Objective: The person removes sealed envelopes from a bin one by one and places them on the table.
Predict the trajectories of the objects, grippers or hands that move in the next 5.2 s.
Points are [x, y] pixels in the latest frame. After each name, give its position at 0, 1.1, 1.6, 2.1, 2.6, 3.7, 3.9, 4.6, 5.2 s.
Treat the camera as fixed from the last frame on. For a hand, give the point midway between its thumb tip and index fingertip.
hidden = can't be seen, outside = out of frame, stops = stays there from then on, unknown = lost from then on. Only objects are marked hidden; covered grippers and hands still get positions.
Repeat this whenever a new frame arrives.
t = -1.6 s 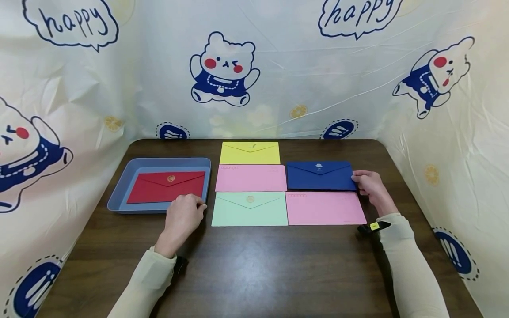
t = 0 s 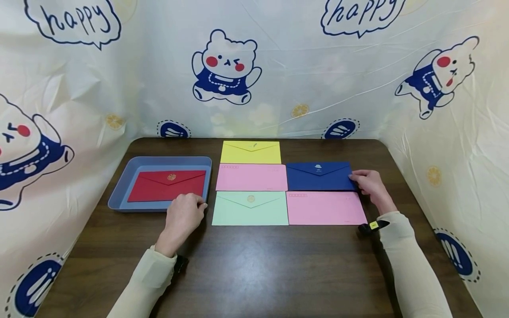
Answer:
right hand: [344, 174] [342, 176] [341, 177] [339, 176] [332, 181] unknown

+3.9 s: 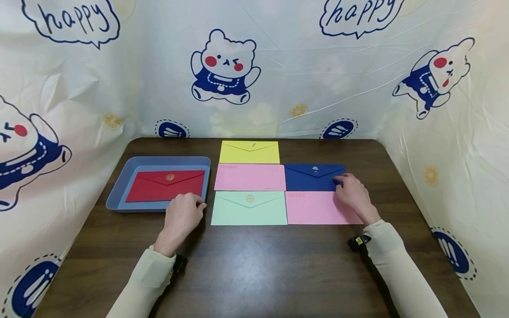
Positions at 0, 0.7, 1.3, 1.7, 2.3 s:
left hand: [196, 205] [197, 206] [196, 203] [187, 196] [171, 196]
right hand: [330, 182] [329, 177] [312, 172] [300, 168] [265, 159]

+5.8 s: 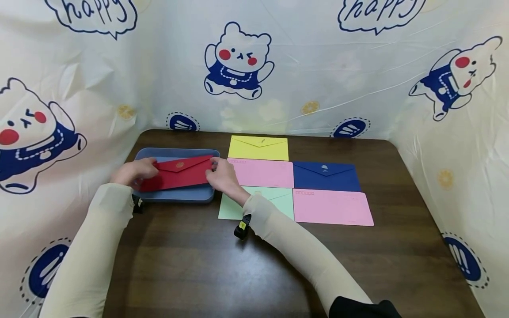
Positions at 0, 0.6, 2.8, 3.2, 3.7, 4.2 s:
red envelope: [177, 173] [180, 174] [193, 174] [196, 175] [202, 175] [207, 175]
right hand: [201, 165] [207, 165] [219, 172] [223, 172] [228, 173] [232, 173]

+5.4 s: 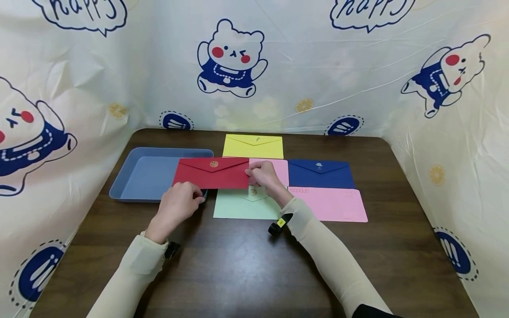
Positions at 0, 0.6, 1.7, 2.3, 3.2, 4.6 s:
red envelope: [212, 173] [218, 173] [229, 174] [236, 175] [247, 174] [265, 170]
right hand: [239, 171] [244, 171] [254, 173] [261, 173] [272, 172] [288, 167]

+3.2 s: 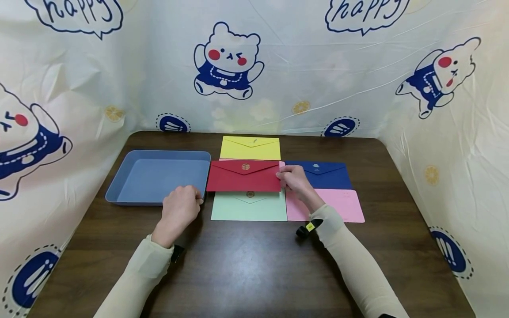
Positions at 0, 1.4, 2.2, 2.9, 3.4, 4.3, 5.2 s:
red envelope: [244, 176] [262, 172] [275, 166] [284, 161] [290, 159] [299, 157] [305, 156]
right hand: [269, 174] [286, 169] [299, 163] [307, 159] [313, 159] [320, 157] [327, 156]

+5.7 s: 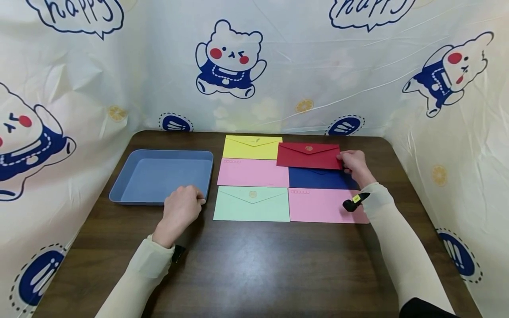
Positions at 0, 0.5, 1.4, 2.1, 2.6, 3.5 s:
red envelope: [309, 155] [311, 153] [315, 147] stops
right hand: [331, 155] [333, 151] [337, 147] [334, 146] [336, 147] [326, 154]

